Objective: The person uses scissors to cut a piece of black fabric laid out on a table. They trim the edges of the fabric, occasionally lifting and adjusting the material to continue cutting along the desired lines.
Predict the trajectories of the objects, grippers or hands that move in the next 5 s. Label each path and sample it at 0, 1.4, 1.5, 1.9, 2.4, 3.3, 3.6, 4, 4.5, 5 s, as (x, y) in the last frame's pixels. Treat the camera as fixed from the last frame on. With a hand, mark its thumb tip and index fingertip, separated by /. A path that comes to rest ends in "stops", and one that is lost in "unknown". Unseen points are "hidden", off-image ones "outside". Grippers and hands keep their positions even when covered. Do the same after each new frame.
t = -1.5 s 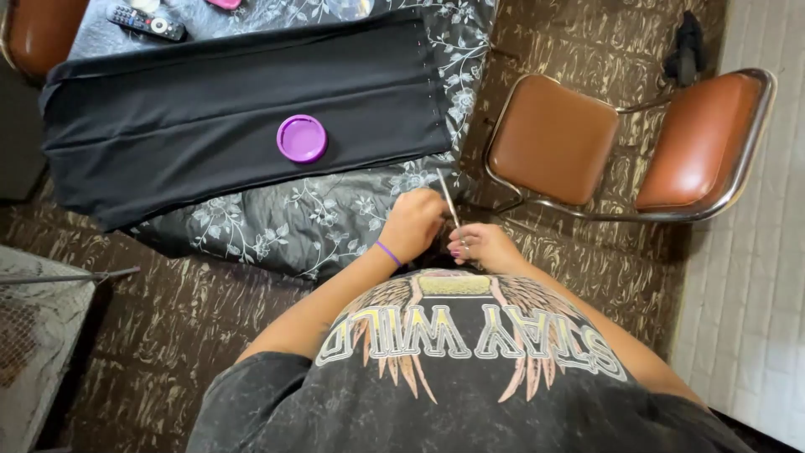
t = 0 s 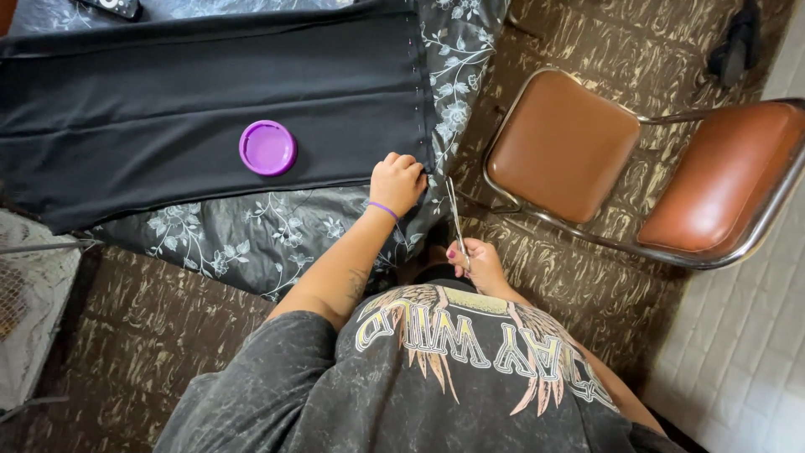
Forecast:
metal scissors: (458, 229) (443, 214) (442, 214) (435, 204) (432, 194) (428, 196) (429, 197) (429, 191) stops
right hand: (445, 250)/(449, 253) (429, 233)/(434, 236) (429, 233)/(434, 237) (422, 224)/(426, 229) (419, 215)/(424, 218) (417, 223)/(417, 221) (421, 225)/(419, 220) (414, 211)/(419, 214) stops

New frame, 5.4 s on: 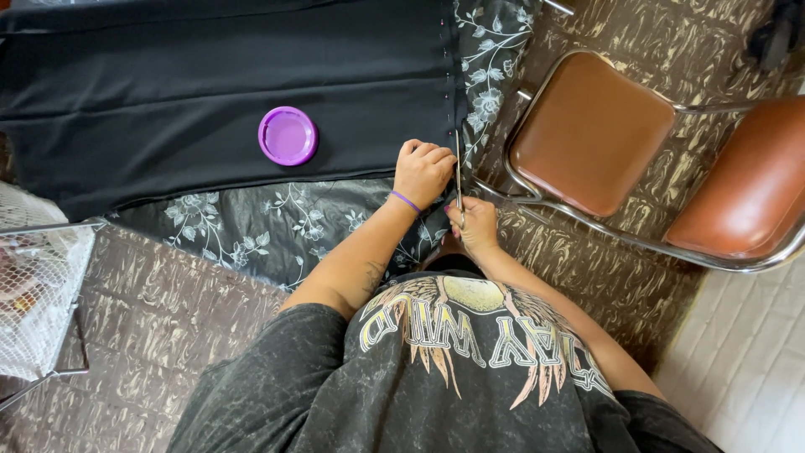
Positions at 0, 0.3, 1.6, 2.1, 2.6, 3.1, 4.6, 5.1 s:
metal scissors: (459, 184) (460, 184) (459, 177) (457, 179) (459, 171) (458, 171) (460, 160) (459, 161)
right hand: (448, 209)/(449, 210) (448, 209)/(449, 210) (447, 201)/(447, 201) (449, 206)/(447, 204) (444, 192)/(447, 196) (447, 194)/(447, 195) (443, 179)/(450, 190) (443, 178)/(450, 189)

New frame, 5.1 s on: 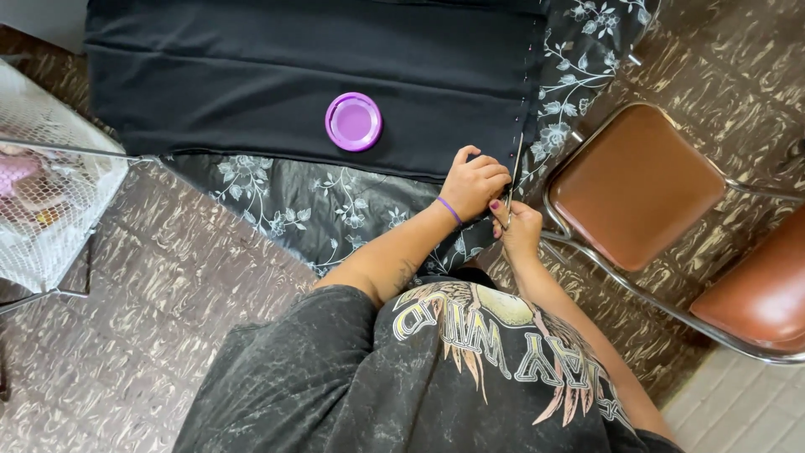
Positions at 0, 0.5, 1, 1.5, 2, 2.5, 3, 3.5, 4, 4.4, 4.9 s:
metal scissors: (513, 185) (512, 189) (517, 180) (516, 177) (515, 179) (514, 181) (515, 183) (518, 174) (517, 172) (517, 174) (524, 167)
right hand: (493, 197)/(496, 209) (491, 200)/(496, 211) (498, 191)/(499, 207) (496, 189)/(499, 203) (495, 191)/(498, 202) (493, 194)/(499, 204) (496, 197)/(498, 208) (498, 187)/(500, 200) (496, 187)/(502, 200) (497, 187)/(502, 201) (508, 177)/(506, 192)

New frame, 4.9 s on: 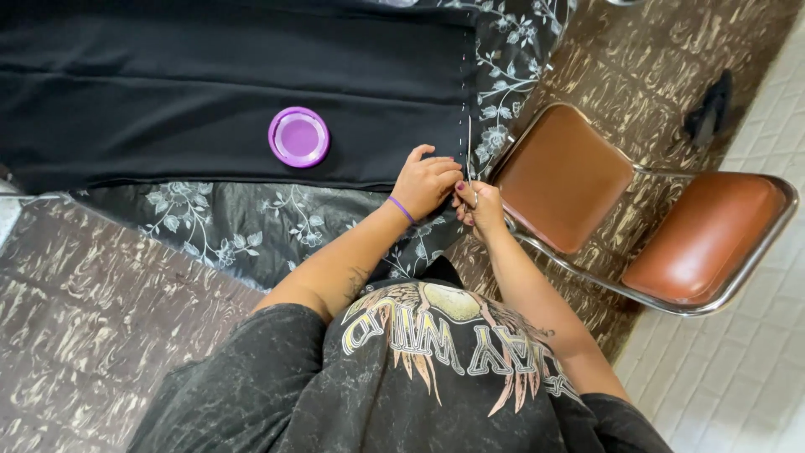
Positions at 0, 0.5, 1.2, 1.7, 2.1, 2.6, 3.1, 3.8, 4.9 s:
right hand: (457, 178)/(457, 192) (453, 191)/(458, 193) (453, 192)/(453, 187) (453, 194)/(453, 191) (451, 193)/(452, 190) (452, 186)/(452, 183) (452, 177)/(452, 177) stops

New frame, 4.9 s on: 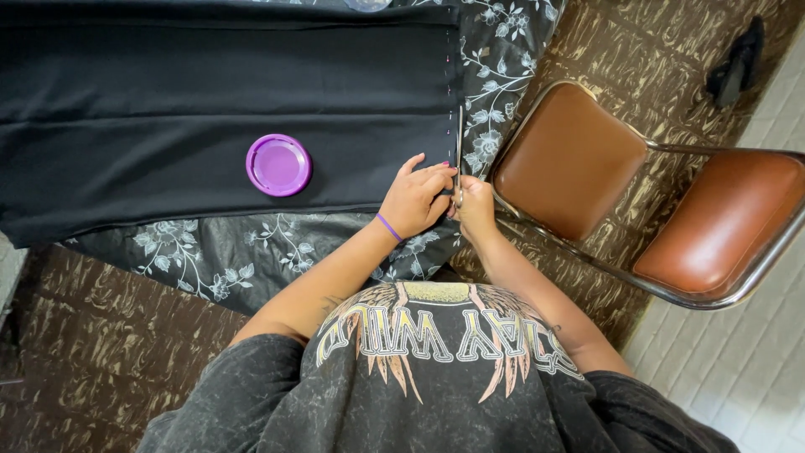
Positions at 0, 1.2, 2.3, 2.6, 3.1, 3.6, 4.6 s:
metal scissors: (459, 160) (459, 149) (461, 147) (461, 142) (460, 141) (459, 142) (461, 128)
right hand: (450, 189)/(445, 184) (449, 175)/(448, 174) (444, 170)/(447, 173) (453, 168)/(451, 170) (453, 164)/(447, 165) (453, 168)/(447, 167) (455, 163)/(446, 157)

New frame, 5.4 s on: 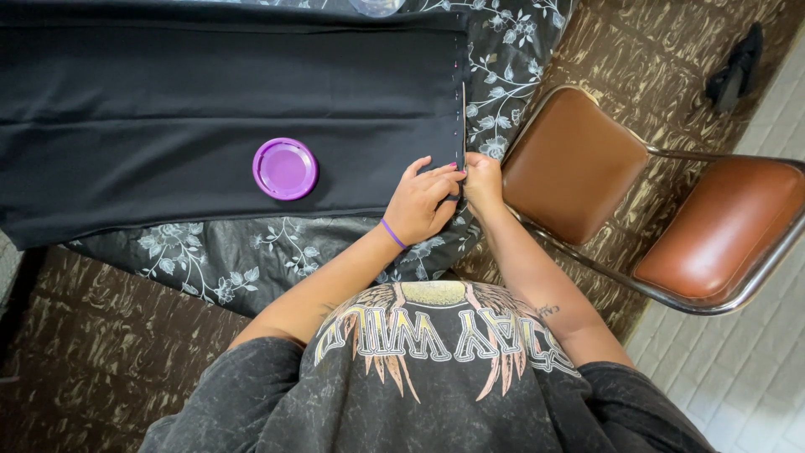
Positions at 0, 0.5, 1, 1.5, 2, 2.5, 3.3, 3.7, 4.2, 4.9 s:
metal scissors: (464, 136) (467, 130) (464, 120) (465, 122) (464, 117) (464, 113) (471, 116) (465, 111) (463, 103) (485, 118)
right hand: (458, 166)/(448, 159) (455, 160)/(453, 161) (458, 148)/(453, 147) (459, 156)/(450, 149) (455, 151)/(447, 146) (455, 149)/(448, 142) (460, 141)/(459, 146) (456, 143)/(451, 144) (453, 136)/(449, 134) (467, 143)/(471, 146)

